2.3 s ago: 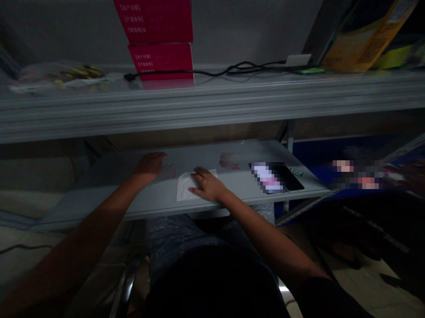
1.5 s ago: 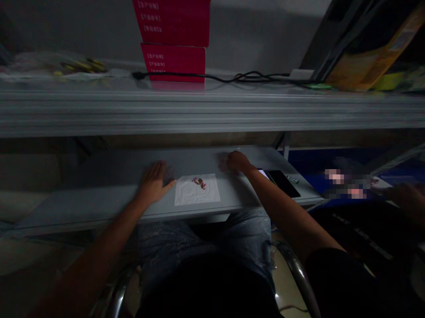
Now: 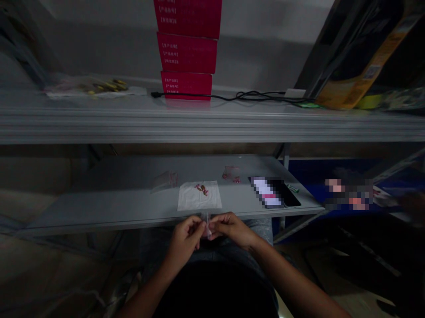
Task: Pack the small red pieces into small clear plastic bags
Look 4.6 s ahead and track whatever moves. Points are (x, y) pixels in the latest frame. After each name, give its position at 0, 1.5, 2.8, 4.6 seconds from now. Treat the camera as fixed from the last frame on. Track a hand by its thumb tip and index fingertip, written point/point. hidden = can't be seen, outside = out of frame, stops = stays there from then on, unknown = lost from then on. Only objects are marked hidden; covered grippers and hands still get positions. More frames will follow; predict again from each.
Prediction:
small clear plastic bag: (208, 229) (208, 229) (201, 232) (184, 180)
left hand: (206, 223)/(204, 231) (210, 238)/(209, 217) (202, 220)/(205, 217) (187, 177)/(188, 179)
right hand: (210, 227)/(207, 231) (214, 227)/(215, 231) (213, 229)/(210, 222) (192, 203)/(193, 184)

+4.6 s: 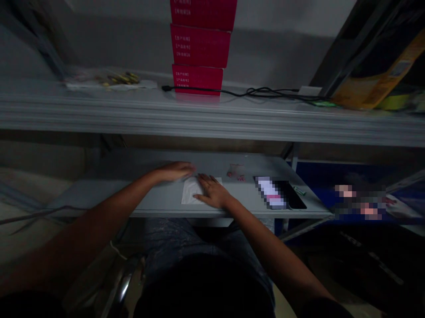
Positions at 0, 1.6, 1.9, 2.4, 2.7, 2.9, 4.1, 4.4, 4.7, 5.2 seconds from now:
small clear plastic bag: (189, 174) (174, 170) (172, 174) stops
small clear plastic bag: (235, 172) (235, 172) (235, 169) (237, 168) (207, 231) (208, 228) (213, 231) (212, 227) (210, 228) (208, 224)
left hand: (192, 172)/(193, 174) (183, 173)/(181, 164) (184, 184)/(186, 182) (199, 208)/(199, 216) (211, 222)/(206, 235) (211, 220)/(206, 233) (212, 223)/(213, 235) (210, 221)/(212, 232) (204, 219)/(203, 231) (211, 231)/(213, 212)
right hand: (195, 198)/(197, 179) (238, 166)/(237, 165) (238, 163)/(237, 164) (239, 168)/(238, 171) (207, 228)/(205, 236) (209, 226)/(207, 231) (213, 228)/(213, 231) (214, 225)/(214, 227) (215, 226)/(215, 226) (215, 219)/(216, 224)

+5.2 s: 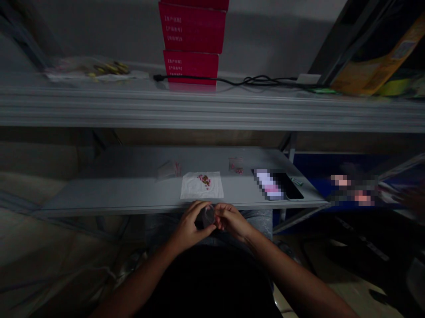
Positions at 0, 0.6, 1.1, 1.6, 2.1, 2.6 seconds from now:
small clear plastic bag: (208, 217) (207, 225) (189, 189) (192, 175) stops
left hand: (211, 224)/(212, 206) (210, 214)/(213, 211) (192, 185)/(194, 182) (191, 183)/(196, 178) (193, 183)/(197, 179) (189, 182)/(194, 177)
right hand: (214, 212)/(215, 217) (214, 215)/(214, 222) (212, 196)/(214, 176) (195, 195)/(195, 173) stops

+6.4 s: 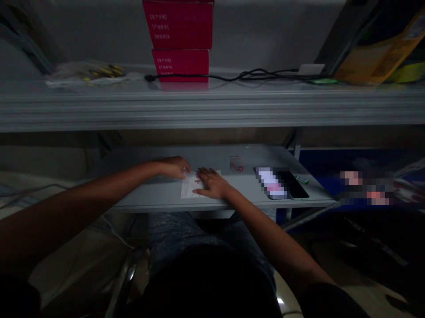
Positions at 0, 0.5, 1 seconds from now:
small clear plastic bag: (184, 170) (173, 165) (172, 169)
left hand: (183, 173)/(187, 174) (172, 163)/(175, 160) (171, 174)/(174, 172)

